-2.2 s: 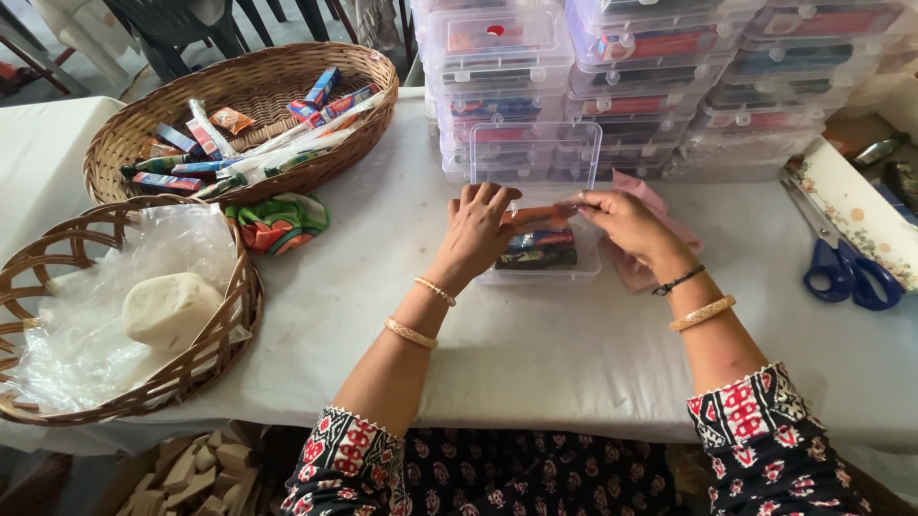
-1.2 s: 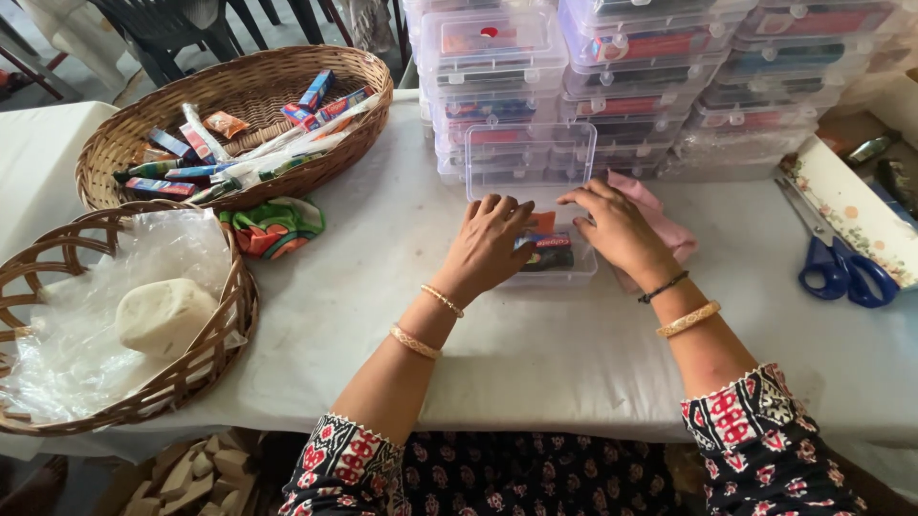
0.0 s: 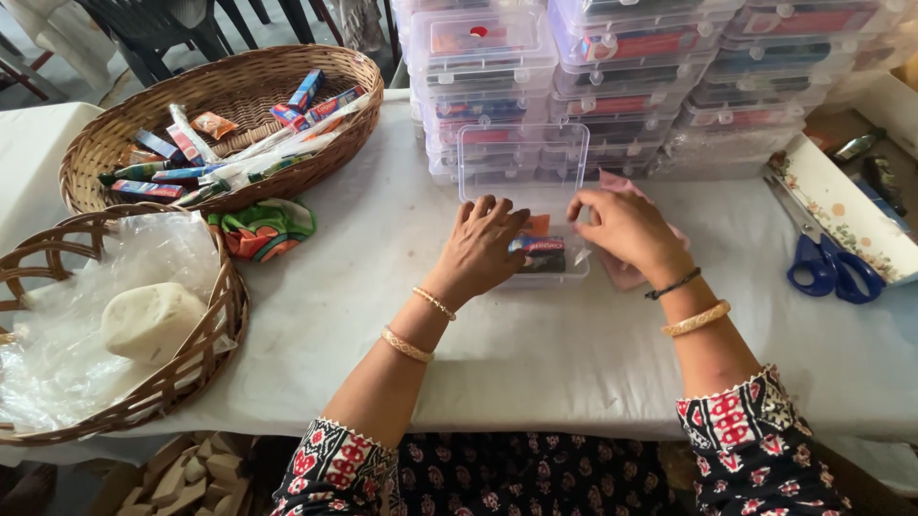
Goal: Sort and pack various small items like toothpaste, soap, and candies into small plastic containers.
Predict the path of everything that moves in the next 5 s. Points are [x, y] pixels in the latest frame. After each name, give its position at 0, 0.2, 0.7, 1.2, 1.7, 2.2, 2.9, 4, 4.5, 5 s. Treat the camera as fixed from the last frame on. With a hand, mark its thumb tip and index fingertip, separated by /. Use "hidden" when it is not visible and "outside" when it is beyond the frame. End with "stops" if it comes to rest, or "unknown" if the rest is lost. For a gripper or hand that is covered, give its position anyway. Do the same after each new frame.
orange soap packet: [528, 226] [530, 228] [526, 228] [528, 230] [530, 232] [534, 234] [528, 235] [533, 240] [515, 240] [516, 244]
left hand: [525, 260]/[527, 214] [527, 262]/[528, 217] [524, 261]/[521, 227] [527, 263]/[518, 232] [532, 269]/[527, 230] [531, 271]/[524, 232] [497, 254]/[491, 240] [528, 259]/[526, 235] [486, 251]/[489, 224] [472, 270]/[480, 237]
right hand: [574, 229]/[574, 218] [557, 216]/[554, 191] [555, 223]/[552, 209] [566, 224]/[564, 218] [573, 250]/[555, 220] [566, 263]/[557, 227] [568, 266]/[556, 226] [565, 268]/[554, 235] stops

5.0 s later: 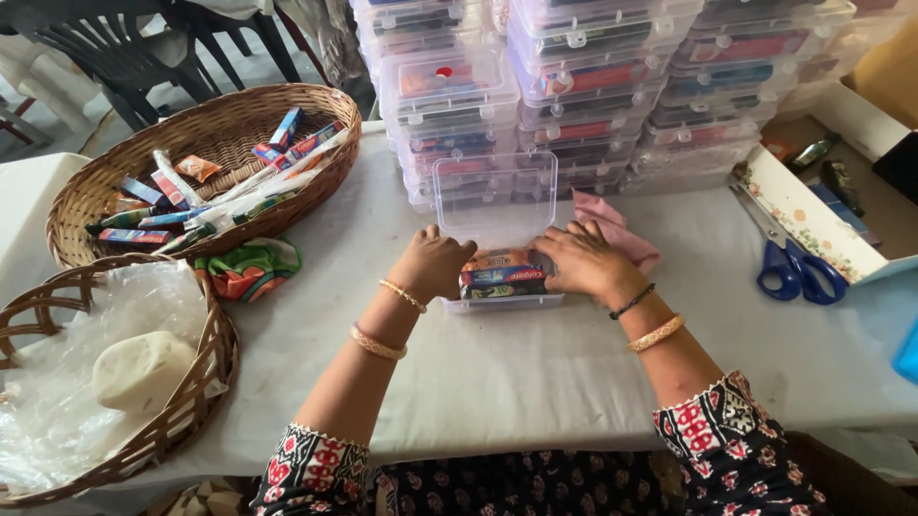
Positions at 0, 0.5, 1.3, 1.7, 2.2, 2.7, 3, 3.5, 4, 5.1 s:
clear plastic container with hinged lid: [499, 259] [499, 259] [499, 259] [499, 259] [499, 259] [507, 263] [510, 275] [506, 254] [510, 236] [518, 235]
orange soap packet: [498, 261] [495, 260] [512, 260] [512, 259] [510, 260] [499, 262] [499, 262] [498, 240] [500, 224] [510, 222]
small blue and red toothpaste box: [505, 275] [507, 278] [507, 278] [507, 278] [507, 278] [507, 278] [507, 278] [505, 260] [510, 242] [525, 237]
pink cloth: [615, 235] [615, 235] [615, 235] [615, 235] [615, 235] [615, 235] [615, 235] [615, 235] [615, 235] [462, 203]
left hand: [457, 289]/[463, 256] [451, 270]/[451, 238] [492, 266]/[493, 256] [494, 274]/[493, 256] [485, 259]/[484, 241] [453, 221]/[427, 183] [432, 210]/[454, 226] [471, 246]/[448, 221] [482, 252]/[457, 204] [469, 230]/[459, 204]
right hand: [549, 284]/[533, 249] [546, 276]/[542, 256] [532, 259]/[527, 242] [531, 259]/[529, 245] [535, 252]/[540, 246] [549, 239]/[556, 235] [583, 197]/[580, 225] [544, 251]/[553, 221] [551, 231]/[558, 188] [474, 278]/[469, 238]

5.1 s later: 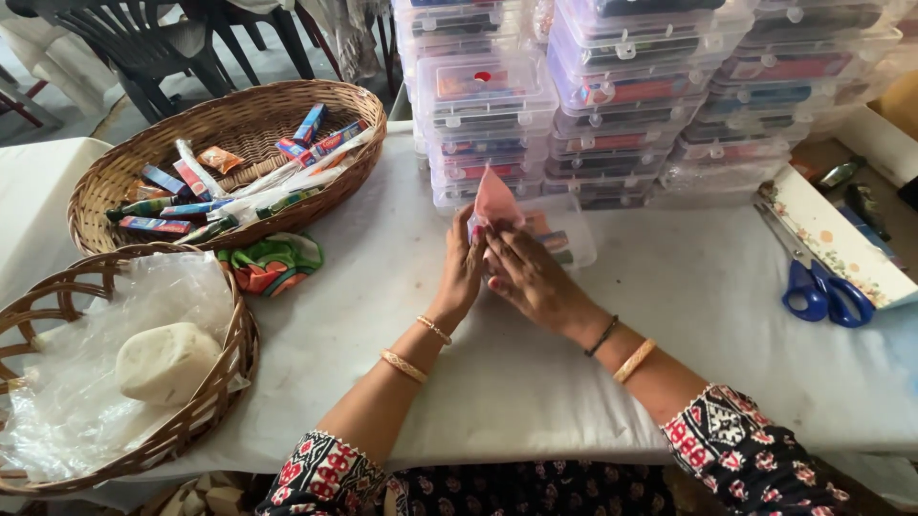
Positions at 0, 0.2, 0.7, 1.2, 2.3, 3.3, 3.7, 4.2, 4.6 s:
clear plastic container with hinged lid: [536, 238] [531, 241] [530, 243] [516, 221] [526, 217] [548, 216] [540, 236] [446, 64] [464, 55]
orange soap packet: [528, 225] [525, 225] [519, 226] [501, 208] [510, 209] [530, 204] [532, 210] [434, 52] [456, 45]
small blue and red toothpaste box: [545, 241] [540, 239] [527, 234] [514, 229] [527, 224] [545, 224] [531, 244] [447, 78] [466, 70]
pink cloth: [495, 205] [531, 184] [534, 190] [585, 208] [599, 194] [538, 275] [495, 295] [515, 292] [517, 292]
left hand: [485, 231]/[475, 205] [489, 231]/[480, 204] [493, 236]/[490, 206] [462, 230]/[454, 201] [464, 228]/[468, 210] [501, 236]/[472, 195] [479, 233]/[448, 180] [393, 82]/[364, 70] [410, 51]/[378, 48]
right hand: [490, 280]/[487, 240] [521, 248]/[521, 206] [537, 228]/[536, 187] [598, 202]/[570, 193] [577, 231]/[577, 192] [520, 282]/[516, 248] [524, 279]/[508, 246] [502, 302]/[518, 287] [502, 306]/[512, 286]

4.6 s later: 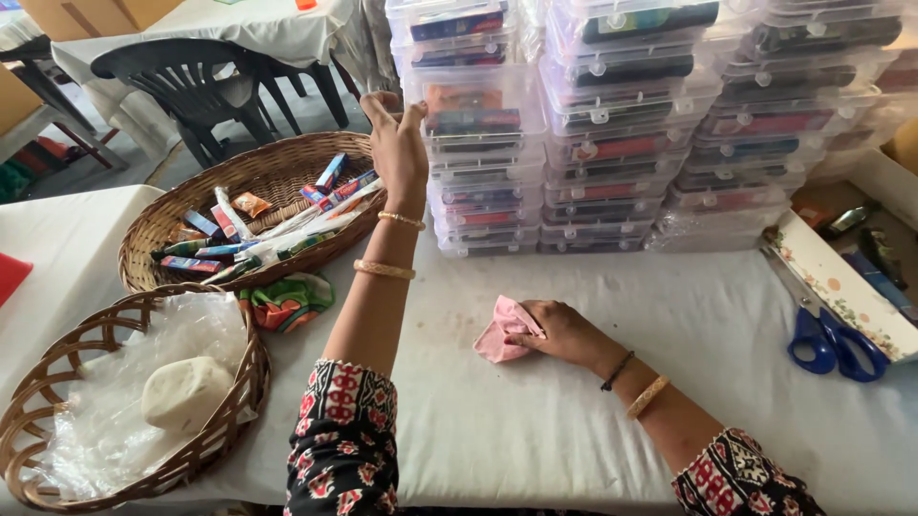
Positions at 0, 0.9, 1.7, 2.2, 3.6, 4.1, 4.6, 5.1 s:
clear plastic container with hinged lid: [470, 106] [474, 114] [488, 124] stops
orange soap packet: [463, 97] [467, 106] [468, 116] stops
pink cloth: [508, 330] [532, 304] [556, 284] [554, 282] [557, 281] [537, 305] [540, 277] [549, 309]
orange soap packet: [251, 205] [251, 205] [251, 205] [251, 205] hidden [284, 176] [507, 322] [553, 326]
left hand: [419, 104]/[393, 102] [439, 119]/[429, 105] [326, 181]/[317, 179] [234, 231]/[226, 220] [278, 207]/[264, 198] [284, 178]/[267, 172] [507, 327]/[502, 309] [529, 303]/[529, 298]
right hand: [508, 341]/[519, 321] [531, 305]/[546, 291] [536, 321]/[535, 303] [537, 325]/[535, 287] [538, 326]/[539, 289] [527, 332]/[531, 316] [556, 297]/[558, 295] [557, 307]/[549, 299]

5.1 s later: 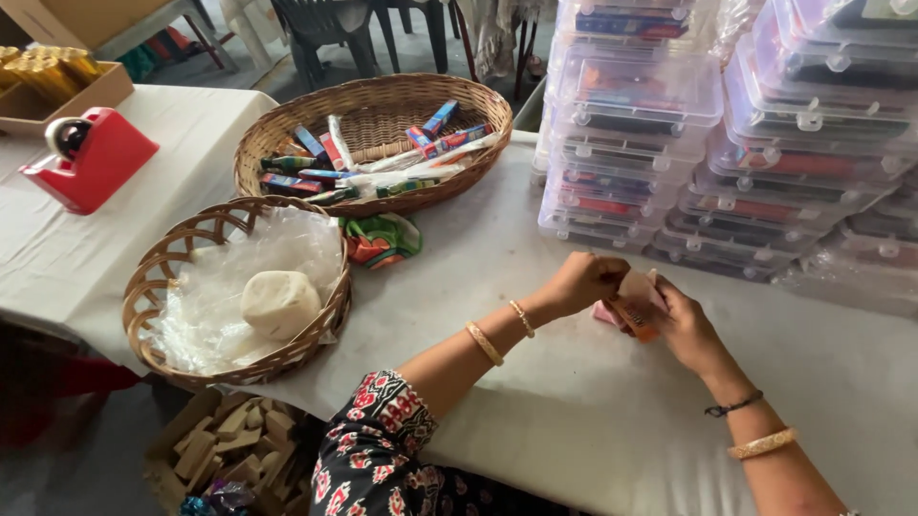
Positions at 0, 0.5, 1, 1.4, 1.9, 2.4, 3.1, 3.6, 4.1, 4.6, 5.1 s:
pink cloth: [634, 297] [657, 331] [618, 297] [628, 302] [642, 300] [662, 291] [636, 287] [646, 308] [667, 298] [661, 301] [656, 303]
orange soap packet: [633, 315] [637, 310] [674, 290] [646, 279] [613, 266] [624, 278] [632, 257] [631, 266] [601, 282] [592, 285] [592, 285]
left hand: [616, 285]/[617, 280] [628, 274]/[631, 277] [626, 283]/[635, 278] [620, 278]/[632, 275] [614, 248]/[619, 255] [638, 287]/[628, 268] [625, 266]/[633, 257] [622, 264]/[625, 261] [605, 270]/[591, 260] [522, 186]/[513, 191] [322, 161]/[315, 150]
right hand: [645, 297]/[636, 287] [636, 295]/[642, 312] [635, 297]/[628, 253] [647, 294]/[634, 294] [660, 296]/[649, 278] [683, 275]/[674, 263] [630, 302]/[631, 281] [656, 306]/[647, 282] [686, 301]/[682, 280] [671, 304]/[673, 287] [670, 308]/[672, 292]

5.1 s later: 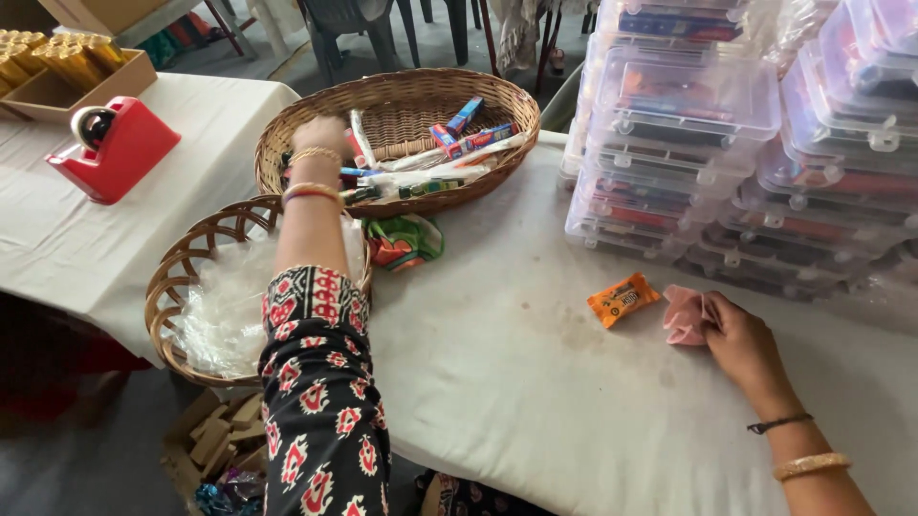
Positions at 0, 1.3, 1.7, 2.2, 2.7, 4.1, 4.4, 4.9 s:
pink cloth: [686, 315] [671, 311] [683, 303] [666, 304] [661, 316] [680, 304] [678, 302] [706, 294]
small dark green bottle: hidden hidden [501, 152] [645, 275] hidden [665, 282] [659, 281] [607, 280]
left hand: [346, 150]/[340, 139] [340, 125]/[338, 108] [505, 128]/[503, 93] [648, 284]/[653, 259] [659, 330]/[653, 297] [659, 295]/[654, 279] [656, 289]/[652, 270] [604, 279]/[600, 271]
right hand: [701, 322]/[704, 305] [688, 317]/[696, 308] [684, 304]/[681, 297] [665, 298]/[659, 319] [661, 310]/[660, 314] [663, 313]/[663, 310] [655, 316]/[662, 314] [692, 305]/[711, 281]

